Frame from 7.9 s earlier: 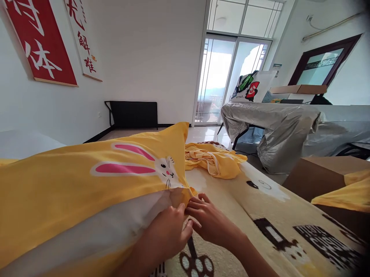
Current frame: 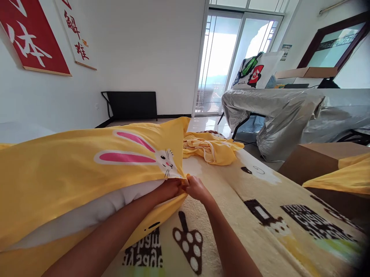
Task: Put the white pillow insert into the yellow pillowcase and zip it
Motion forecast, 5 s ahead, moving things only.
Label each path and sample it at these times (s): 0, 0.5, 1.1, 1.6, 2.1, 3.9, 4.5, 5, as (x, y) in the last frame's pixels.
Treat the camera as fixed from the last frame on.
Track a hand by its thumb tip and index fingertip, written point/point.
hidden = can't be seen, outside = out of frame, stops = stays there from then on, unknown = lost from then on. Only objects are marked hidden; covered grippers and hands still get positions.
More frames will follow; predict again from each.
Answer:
yellow rabbit-print pillowcase: (90, 173) (93, 172) (96, 173) (98, 175) (98, 175) (95, 177) (96, 177) (97, 180)
white pillow insert: hidden (99, 207) (105, 211) (110, 213) (108, 212) (115, 215) (120, 216) (121, 215)
right hand: (186, 188)/(185, 188) (186, 179)/(188, 178) (183, 178)/(182, 181) (183, 177)/(183, 178) (182, 179)/(181, 179) (188, 183)/(184, 183) (188, 184)/(185, 185) (182, 181)/(182, 183)

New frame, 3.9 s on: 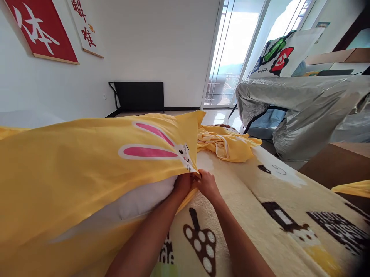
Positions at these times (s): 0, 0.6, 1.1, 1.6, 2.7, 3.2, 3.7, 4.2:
yellow rabbit-print pillowcase: (104, 168) (105, 168) (106, 171) (103, 154) (174, 203) (150, 211) (148, 202) (149, 214)
white pillow insert: (124, 207) (128, 208) (130, 207) (94, 186) (171, 152) (162, 155) (156, 153) (151, 157)
left hand: (198, 175)/(198, 174) (197, 176)/(197, 174) (199, 173)/(198, 170) (197, 191)/(190, 191) (107, 184)/(104, 181) (98, 252)/(103, 251) (95, 248)/(115, 217) (72, 265)/(95, 241)
right hand: (199, 179)/(195, 179) (199, 180)/(195, 181) (193, 177)/(193, 179) (191, 187)/(188, 181) (125, 248)/(131, 247) (212, 227)/(211, 220) (197, 229)/(196, 212) (215, 241)/(211, 240)

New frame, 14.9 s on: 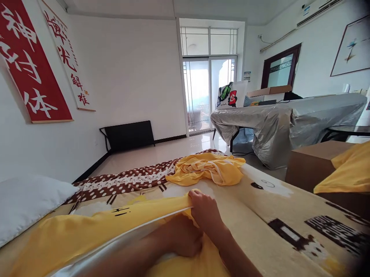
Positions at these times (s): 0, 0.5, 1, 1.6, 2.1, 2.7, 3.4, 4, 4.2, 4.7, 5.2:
yellow rabbit-print pillowcase: (119, 223) (131, 218) (130, 220) (128, 222) stops
white pillow insert: (110, 251) (131, 242) (124, 248) (115, 256) (102, 265) (98, 265) (95, 270) (97, 270) (97, 268) (97, 267) (95, 272)
left hand: (199, 240)/(196, 241) (192, 222)/(193, 213) unknown
right hand: (199, 202)/(191, 200) (189, 199)/(184, 196) (198, 201)/(191, 201) (190, 203)/(184, 199) (198, 201)/(191, 199) (193, 201)/(187, 198) (195, 200)/(188, 196) (195, 200)/(185, 195) (194, 201)/(185, 195) stops

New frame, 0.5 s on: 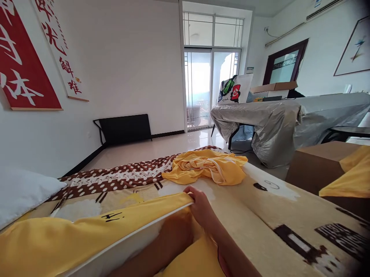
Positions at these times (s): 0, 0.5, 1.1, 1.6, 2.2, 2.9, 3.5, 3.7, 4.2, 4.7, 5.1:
yellow rabbit-print pillowcase: (119, 225) (117, 229) (116, 229) (114, 232) (116, 232) (118, 232) (118, 231) (118, 231) (117, 233) stops
white pillow insert: (119, 252) (110, 260) (98, 271) outside outside outside outside outside outside outside outside
right hand: (189, 204)/(183, 200) (199, 207)/(190, 206) (190, 209)/(182, 203) (199, 205)/(191, 203) (193, 206)/(186, 201) (196, 205)/(187, 199) (195, 206)/(184, 199) (195, 206)/(184, 199) (193, 206)/(182, 201) (192, 206)/(182, 199) (196, 208)/(186, 203)

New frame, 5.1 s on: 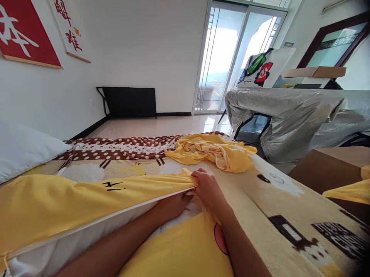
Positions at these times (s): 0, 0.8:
left hand: (195, 192)/(198, 187) (189, 198)/(198, 197)

